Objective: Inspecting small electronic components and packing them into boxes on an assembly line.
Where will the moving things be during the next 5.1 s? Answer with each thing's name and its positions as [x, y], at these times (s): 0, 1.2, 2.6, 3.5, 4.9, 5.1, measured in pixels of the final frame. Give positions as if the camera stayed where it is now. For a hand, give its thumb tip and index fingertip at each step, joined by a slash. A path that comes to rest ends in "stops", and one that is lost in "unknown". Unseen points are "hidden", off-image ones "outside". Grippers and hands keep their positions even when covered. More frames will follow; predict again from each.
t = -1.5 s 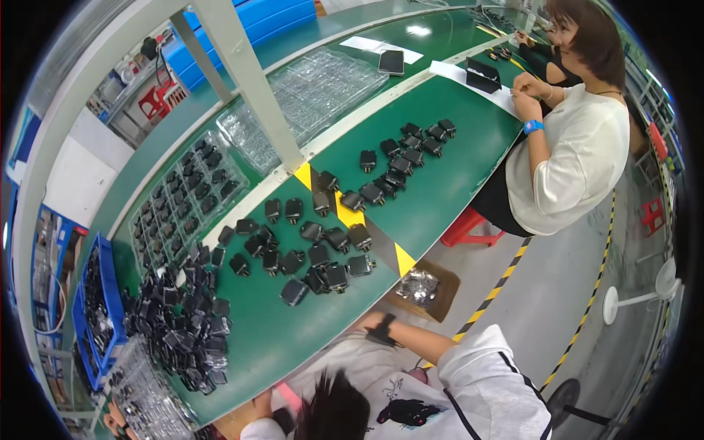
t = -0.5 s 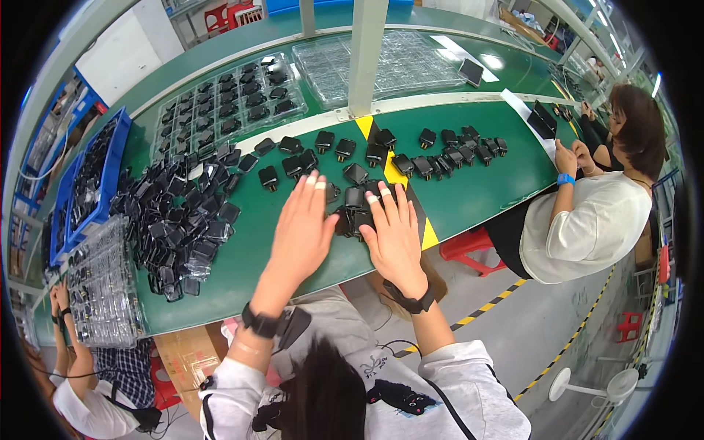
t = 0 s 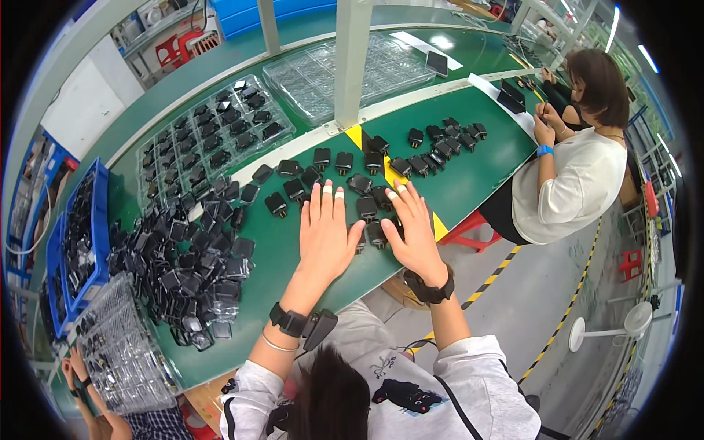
group of black smartwatch bodies: [350, 209] [315, 226] [291, 220] stops
group of black smartwatch bodies: [437, 148] [437, 148] [428, 150] [406, 174] [410, 209] [409, 206]
left hand: [359, 220]/[337, 187] [327, 207]/[324, 178] [429, 160]/[419, 133] [409, 172]/[411, 151] [426, 216]/[426, 178] [433, 223]/[432, 185]
right hand: [382, 224]/[388, 190] [316, 256]/[329, 220] [442, 141]/[451, 121] [420, 187]/[430, 161] [441, 203]/[444, 187] [441, 201]/[444, 187]

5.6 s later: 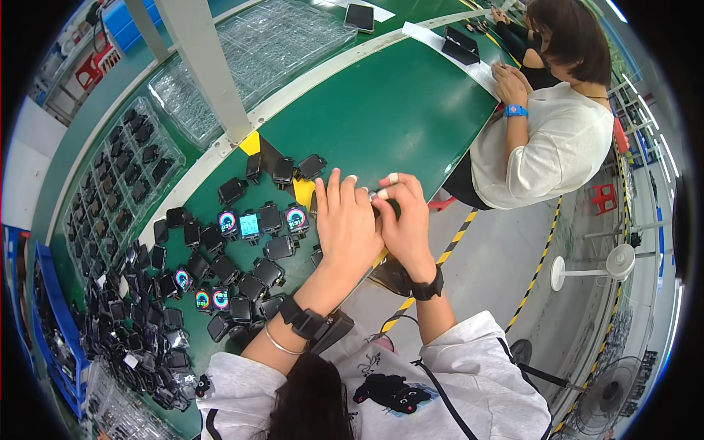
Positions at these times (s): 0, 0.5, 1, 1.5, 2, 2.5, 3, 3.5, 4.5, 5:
group of black smartwatch bodies: [347, 214] [348, 219] [332, 228] stops
black square smartwatch body: hidden hidden hidden hidden hidden [316, 161] [288, 171] [292, 166] stops
left hand: [377, 216]/[358, 191] [364, 245]/[351, 220] [357, 226]/[353, 189] [349, 205]/[340, 164] [337, 183]/[323, 139] [325, 171]/[304, 134] [293, 185]/[274, 139] [291, 174]/[264, 131] [283, 226]/[269, 181] [286, 224]/[268, 186]
right hand: [383, 198]/[382, 187] [376, 219]/[375, 207] [384, 199]/[388, 197] [362, 172]/[372, 176] [364, 153]/[363, 156] [328, 147]/[337, 153] [301, 154]/[315, 156] [295, 142]/[309, 150] [290, 201]/[296, 195] [299, 190]/[306, 187]

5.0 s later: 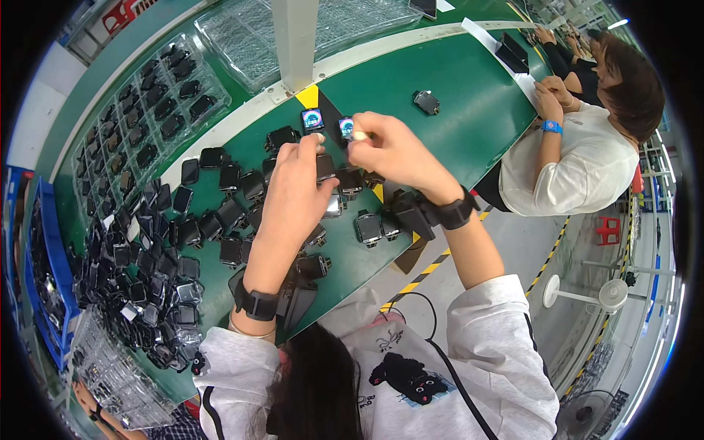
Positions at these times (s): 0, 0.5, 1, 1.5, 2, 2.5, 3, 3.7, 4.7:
left hand: [329, 184]/[320, 142] [349, 201]/[351, 163] [362, 198]/[346, 161] [371, 216]/[373, 198] [367, 191]/[358, 157] [347, 187]/[340, 143] [373, 183]/[379, 133] [371, 179]/[361, 141] [386, 231]/[377, 193]
right hand: [351, 153]/[358, 151] [377, 166]/[377, 163] [369, 188]/[371, 190] [404, 177]/[395, 174] [375, 180]/[370, 175] [360, 160]/[369, 161] [398, 158]/[403, 154] [378, 160]/[391, 158] [392, 209]/[401, 207]

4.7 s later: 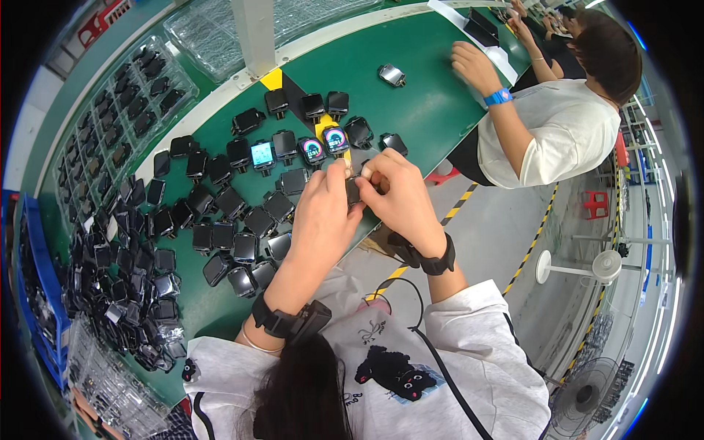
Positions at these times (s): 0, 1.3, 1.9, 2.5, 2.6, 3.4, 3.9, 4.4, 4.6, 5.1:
left hand: [359, 206]/[345, 167] [298, 187]/[270, 139] [263, 162]/[242, 110] [304, 152]/[292, 109] [342, 148]/[338, 110] [348, 138]/[359, 133] [404, 250]/[403, 243] [324, 309]/[330, 295] [196, 327]/[175, 317] [157, 350]/[139, 343]
right hand: [362, 183]/[371, 180] [303, 163]/[303, 154] [278, 138]/[285, 134] [368, 112]/[379, 110] [400, 118]/[411, 118] [374, 215]/[370, 215] [400, 227]/[389, 225] [393, 208]/[395, 203] [359, 279]/[348, 271] [124, 329]/[100, 306]

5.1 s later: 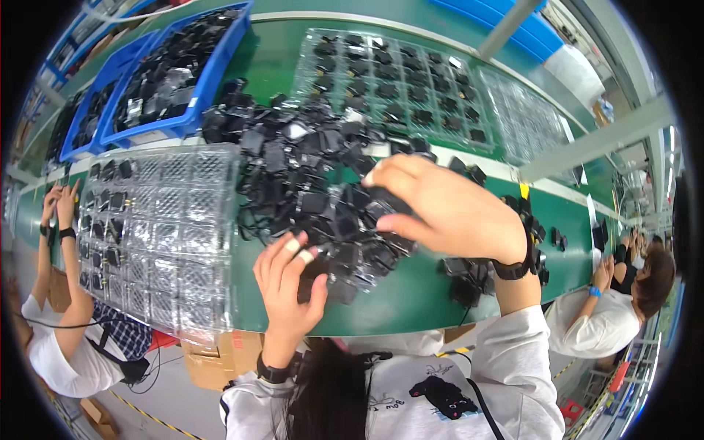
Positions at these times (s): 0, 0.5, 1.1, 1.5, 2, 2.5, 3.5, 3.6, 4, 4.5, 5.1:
brown cardboard box: [220, 361] [220, 361] [209, 346] [233, 333] [227, 338] [210, 341] [219, 341] stops
bunch of black plastic watch frames: hidden hidden hidden hidden hidden hidden hidden hidden [247, 326] [253, 327] [238, 341]
left hand: [320, 273]/[314, 251] [260, 330]/[254, 331] [260, 338]/[267, 337] [274, 358]/[265, 372] [238, 370]/[230, 372] [199, 373]/[189, 377] [254, 333]/[237, 341] [256, 332]/[242, 342] [258, 332]/[247, 335] [250, 330]/[246, 328] [242, 343]/[237, 340]
right hand: [389, 239]/[372, 193] [345, 382]/[325, 367] [262, 334]/[256, 329] [267, 311]/[262, 298] [234, 267]/[222, 242] [219, 280]/[210, 263] [226, 300]/[229, 283] [227, 301]/[231, 284] [232, 315]/[244, 303] [233, 314]/[245, 305] [224, 330]/[231, 323]

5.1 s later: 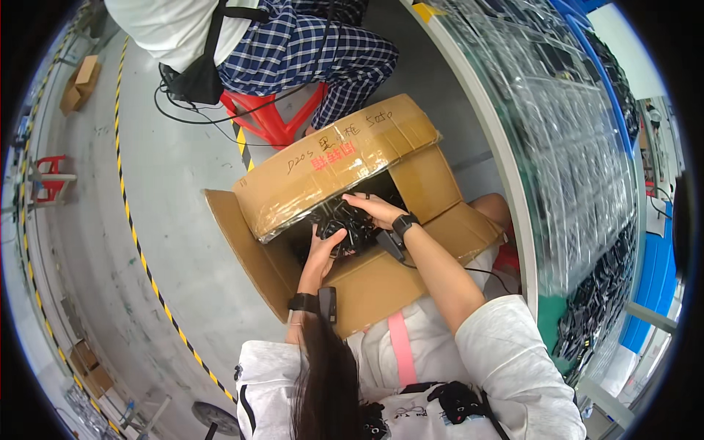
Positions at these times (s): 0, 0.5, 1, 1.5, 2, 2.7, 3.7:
bunch of black plastic watch frames: [343, 223] [340, 227] [348, 234] [329, 225] [673, 240] [622, 218] [600, 241]
left hand: [344, 230]/[332, 216] [352, 245]/[336, 223] [358, 254]/[340, 227] [345, 247]/[322, 214] unknown
right hand: [345, 197]/[342, 196] [356, 207]/[346, 210] [362, 213]/[350, 216] [342, 182]/[319, 196] unknown

